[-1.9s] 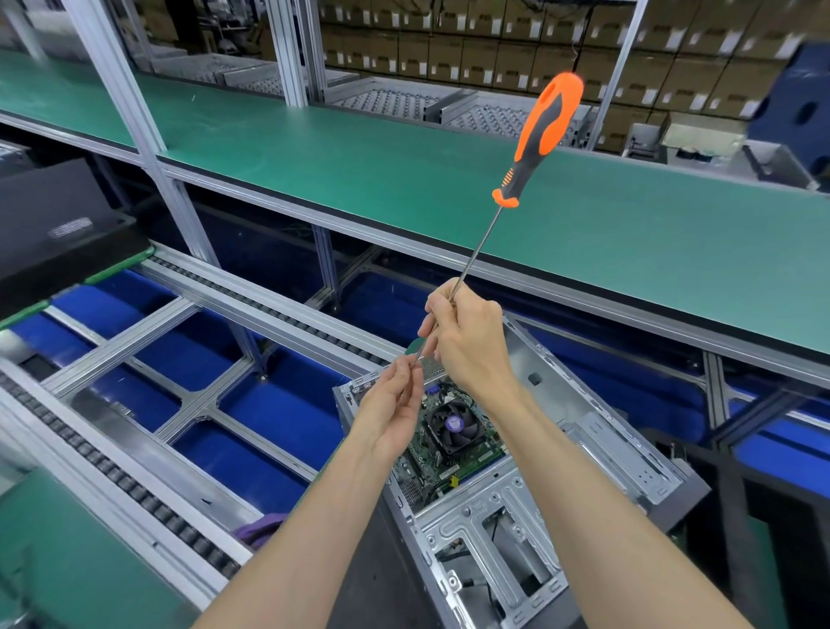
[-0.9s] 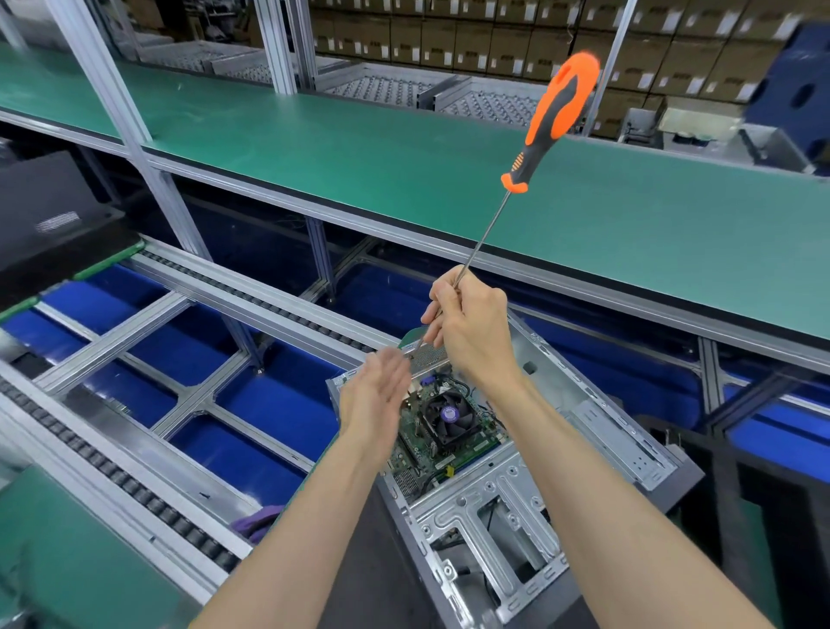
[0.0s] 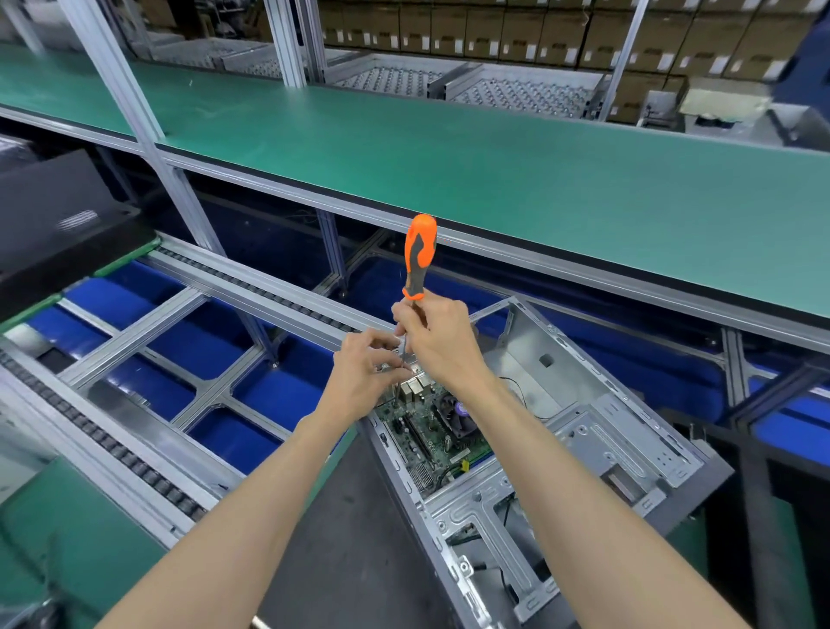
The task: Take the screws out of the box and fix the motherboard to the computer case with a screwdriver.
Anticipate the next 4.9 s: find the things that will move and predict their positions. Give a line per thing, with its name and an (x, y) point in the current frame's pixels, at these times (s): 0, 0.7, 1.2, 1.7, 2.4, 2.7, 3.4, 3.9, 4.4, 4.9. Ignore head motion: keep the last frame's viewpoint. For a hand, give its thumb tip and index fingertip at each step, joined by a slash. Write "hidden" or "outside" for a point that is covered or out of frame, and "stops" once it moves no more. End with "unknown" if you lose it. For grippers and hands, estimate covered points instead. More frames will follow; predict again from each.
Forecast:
orange and black screwdriver: (415, 285) (403, 302) (400, 304) (393, 303) (373, 302) (379, 301) (377, 319) stops
left hand: (414, 372)/(411, 364) (400, 377)/(389, 361) (391, 370)/(385, 366) (387, 371)/(376, 358) (377, 375)/(376, 365) (380, 373)/(385, 370) (381, 364)/(384, 368) (380, 365)/(367, 372) (379, 366)/(367, 368) (375, 369)/(364, 371)
right hand: (403, 305)/(404, 328) (383, 300)/(400, 312) (380, 302)/(396, 314) (374, 303)/(389, 313) (363, 306)/(364, 273) (369, 300)/(374, 289) (372, 305)/(374, 294) (367, 303)/(374, 289) stops

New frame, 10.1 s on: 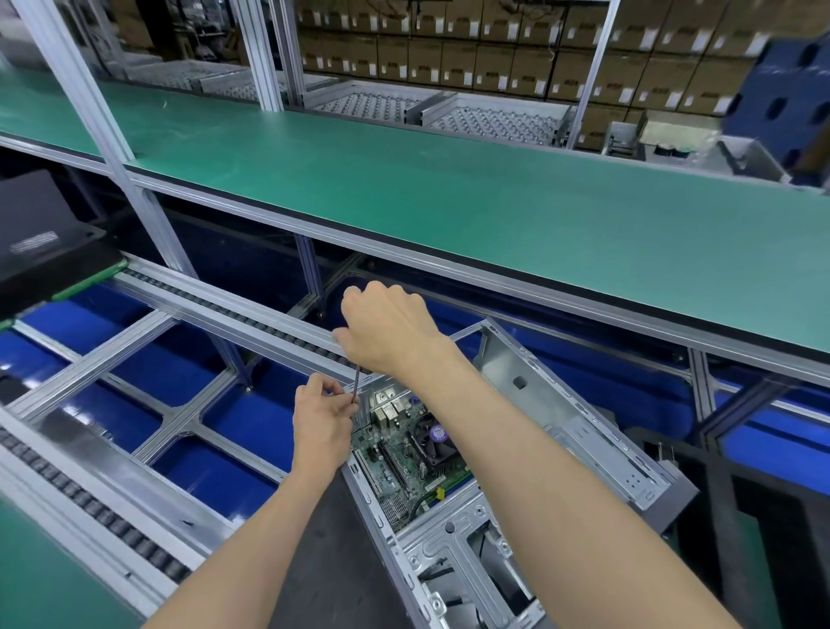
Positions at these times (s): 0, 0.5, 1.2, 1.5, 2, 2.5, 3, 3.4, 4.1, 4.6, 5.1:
orange and black screwdriver: (357, 363) (352, 349) (354, 354) (358, 361) (355, 349) (363, 365) (377, 328) (375, 325) (371, 324) (371, 329) (377, 349)
left hand: (347, 403)/(343, 399) (347, 402)/(341, 396) (348, 400)/(341, 395) (352, 399)/(344, 394) (348, 401)/(340, 395) (351, 401)/(347, 393) (375, 386)/(380, 389) stops
right hand: (342, 321)/(354, 311) (346, 338)/(344, 317) (341, 335)/(348, 315) (344, 315)/(358, 311) (350, 333)/(349, 313) (352, 317)/(368, 315) (368, 320)/(375, 307) (364, 314)/(376, 302) (360, 311)/(371, 299) (366, 318)/(371, 310) (366, 310)/(374, 303)

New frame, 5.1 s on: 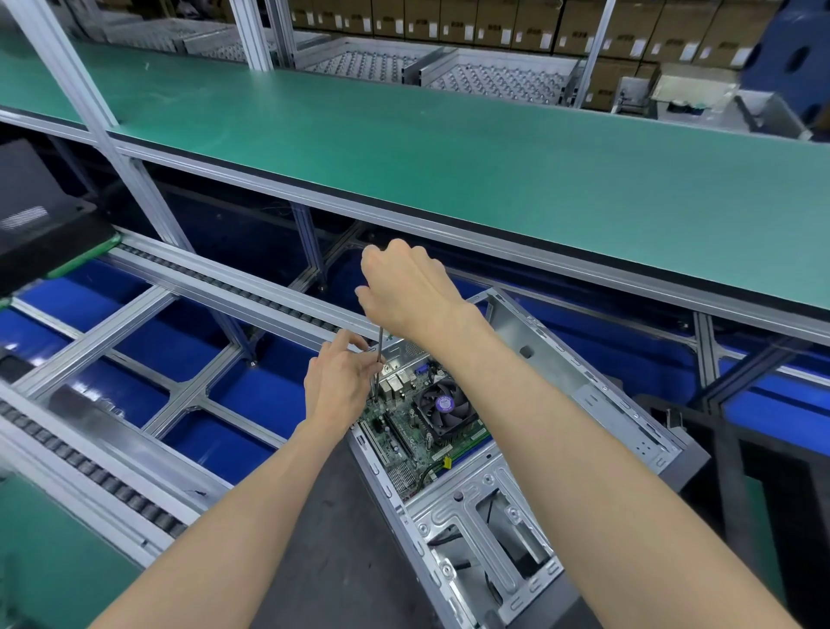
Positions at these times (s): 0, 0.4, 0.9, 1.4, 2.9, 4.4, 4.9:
orange and black screwdriver: (380, 319) (382, 322) (384, 298) (387, 301) (402, 285) (490, 216) (501, 207)
left hand: (377, 359)/(383, 362) (377, 358)/(383, 364) (377, 360)/(381, 367) (384, 362)/(383, 364) (380, 359)/(383, 363) (440, 396)/(435, 380) (446, 380)/(437, 386)
right hand: (367, 278)/(376, 271) (364, 284)/(375, 274) (388, 300)/(378, 285) (379, 286)/(389, 274) (399, 283)/(405, 269) (457, 277)/(457, 313) (465, 267)/(464, 304)

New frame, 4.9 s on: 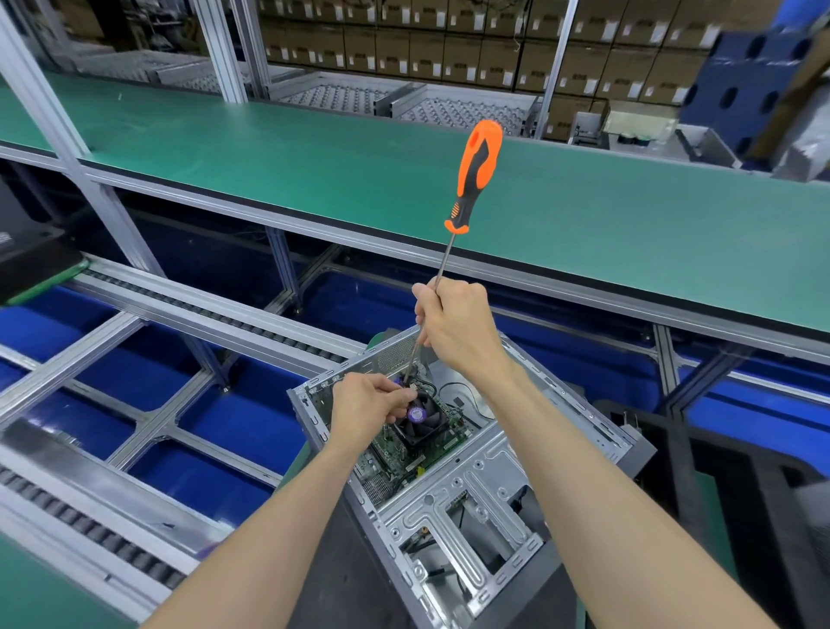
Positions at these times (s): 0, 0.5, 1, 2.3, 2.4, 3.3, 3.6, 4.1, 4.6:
orange and black screwdriver: (456, 227) (466, 221) (469, 200) (375, 290) (375, 298) (366, 308) (363, 307) (367, 307) (359, 308)
left hand: (415, 389)/(408, 395) (406, 379)/(407, 381) (397, 372)/(402, 376) (372, 386)/(368, 383) (369, 382)/(361, 373) (359, 369)/(358, 361) (357, 370)/(355, 369) (357, 368)/(350, 367) (360, 363)/(354, 365)
right hand: (427, 281)/(428, 315) (425, 277)/(421, 312) (422, 264)/(424, 303) (354, 274)/(385, 283) (353, 285)/(384, 292) (344, 301)/(372, 305) (340, 302)/(368, 303) (343, 301)/(371, 306) (337, 312)/(365, 303)

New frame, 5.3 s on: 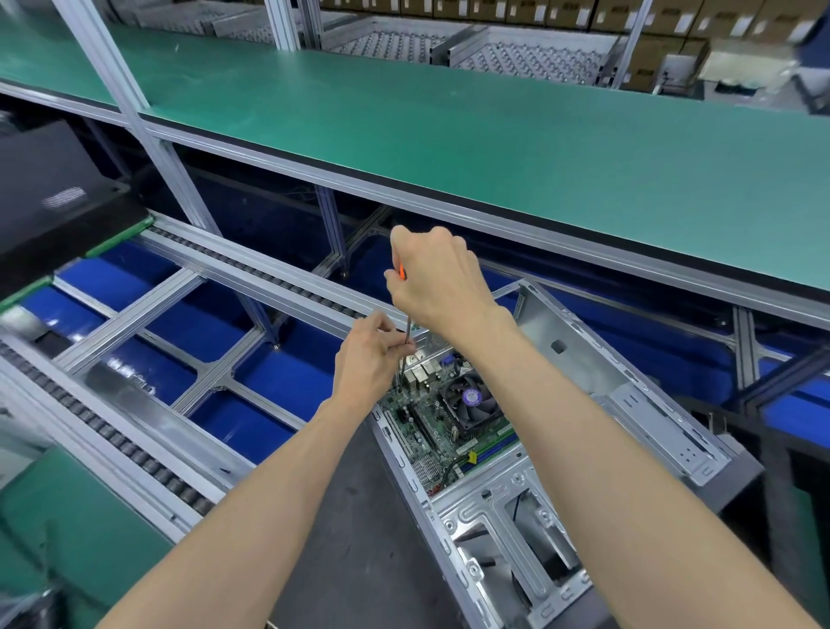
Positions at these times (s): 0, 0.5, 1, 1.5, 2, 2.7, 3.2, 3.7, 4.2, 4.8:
orange and black screwdriver: (403, 281) (413, 309) (411, 310) (416, 294) (420, 287) (424, 288) (430, 291) (429, 313) (426, 312) (428, 294)
left hand: (414, 339)/(413, 342) (412, 342)/(399, 348) (408, 343)/(396, 349) (408, 345)/(404, 355) (409, 349)/(410, 358) (408, 350)/(411, 358) (405, 352)/(412, 359) (408, 350)/(413, 359) (406, 352)/(412, 359) (403, 356)/(410, 361)
right hand: (388, 264)/(402, 258) (407, 259)/(421, 257) (397, 264)/(412, 258) (417, 288)/(418, 274) (419, 282)/(421, 276) (422, 286)/(423, 272) (432, 292)/(429, 281) (428, 274)/(441, 269) (416, 261)/(439, 258) (429, 289)/(424, 274)

